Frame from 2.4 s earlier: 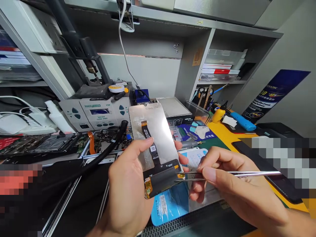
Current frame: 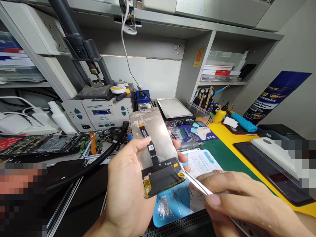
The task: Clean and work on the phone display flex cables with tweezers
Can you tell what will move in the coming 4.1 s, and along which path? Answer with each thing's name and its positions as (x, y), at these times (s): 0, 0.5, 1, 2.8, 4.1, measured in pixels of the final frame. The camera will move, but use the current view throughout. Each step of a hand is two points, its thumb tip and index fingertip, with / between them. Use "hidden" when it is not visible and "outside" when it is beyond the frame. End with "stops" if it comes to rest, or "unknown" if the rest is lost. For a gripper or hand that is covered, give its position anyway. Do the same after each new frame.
phone display panel with flex cable: (155, 150) (154, 148) (153, 149) hidden (151, 140)
metal tweezers: (222, 206) (220, 208) hidden (230, 201) (221, 198)
left hand: (151, 140)/(166, 134) (153, 138)/(174, 138) (154, 139)/(176, 140) unknown
right hand: (208, 205)/(204, 207) (200, 213)/(197, 196) unknown

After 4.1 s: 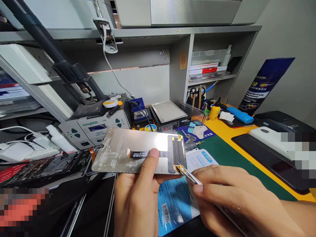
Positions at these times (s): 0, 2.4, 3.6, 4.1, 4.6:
phone display panel with flex cable: (141, 151) hidden hidden hidden (138, 160)
metal tweezers: (211, 201) (213, 200) (205, 201) (205, 197) (212, 200)
right hand: (205, 196)/(200, 198) (205, 193)/(198, 196) (196, 191)/(187, 187) (200, 193)/(191, 188) (198, 192)/(187, 187)

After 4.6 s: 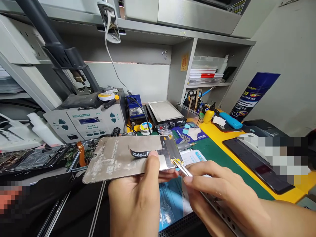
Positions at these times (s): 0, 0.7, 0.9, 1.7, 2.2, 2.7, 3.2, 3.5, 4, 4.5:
left hand: (156, 149)/(163, 157) (158, 150)/(163, 162) (157, 150)/(162, 158) (155, 151)/(165, 162) (159, 152)/(156, 152) (160, 153)/(158, 150) (160, 150)/(163, 161) (158, 150)/(166, 164) (160, 149)/(164, 157) (158, 150)/(163, 156)

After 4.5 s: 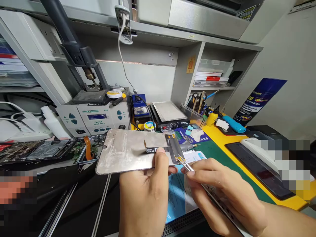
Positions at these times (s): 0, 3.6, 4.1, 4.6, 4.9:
phone display panel with flex cable: (141, 150) (140, 172) (148, 174) (147, 167) (148, 157)
metal tweezers: hidden (228, 164) (226, 190) (225, 163) (227, 159)

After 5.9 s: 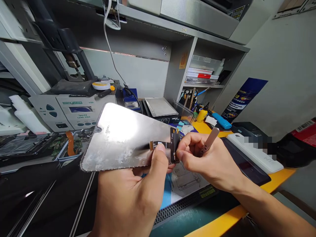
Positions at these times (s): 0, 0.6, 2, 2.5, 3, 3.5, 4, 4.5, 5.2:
phone display panel with flex cable: (131, 140) (136, 125) (143, 124) (145, 123) (141, 126) (150, 128) (161, 117) (166, 113) (165, 116)
metal tweezers: (207, 145) (203, 148) (197, 152) (196, 152) (199, 153) (211, 147) (209, 142) (210, 142) (211, 147)
left hand: (168, 148)/(183, 162) (165, 139)/(174, 158) unknown
right hand: (177, 157)/(181, 158) (174, 159)/(178, 161) (167, 155)/(172, 160) (166, 155)/(172, 161) (168, 151)/(178, 160) (178, 150)/(187, 166) (180, 140)/(182, 157) (184, 135)/(176, 150) (182, 147)/(178, 158)

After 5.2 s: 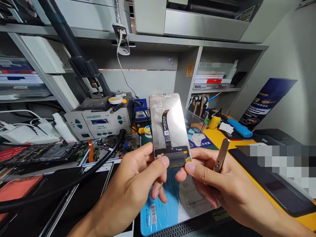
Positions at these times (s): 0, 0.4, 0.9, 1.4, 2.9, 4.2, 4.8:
left hand: (171, 156)/(168, 174) (168, 153)/(167, 171) (165, 154)/(164, 175) (169, 159)/(171, 173) (170, 159)/(171, 175) (167, 155)/(170, 180) (170, 160)/(173, 171)

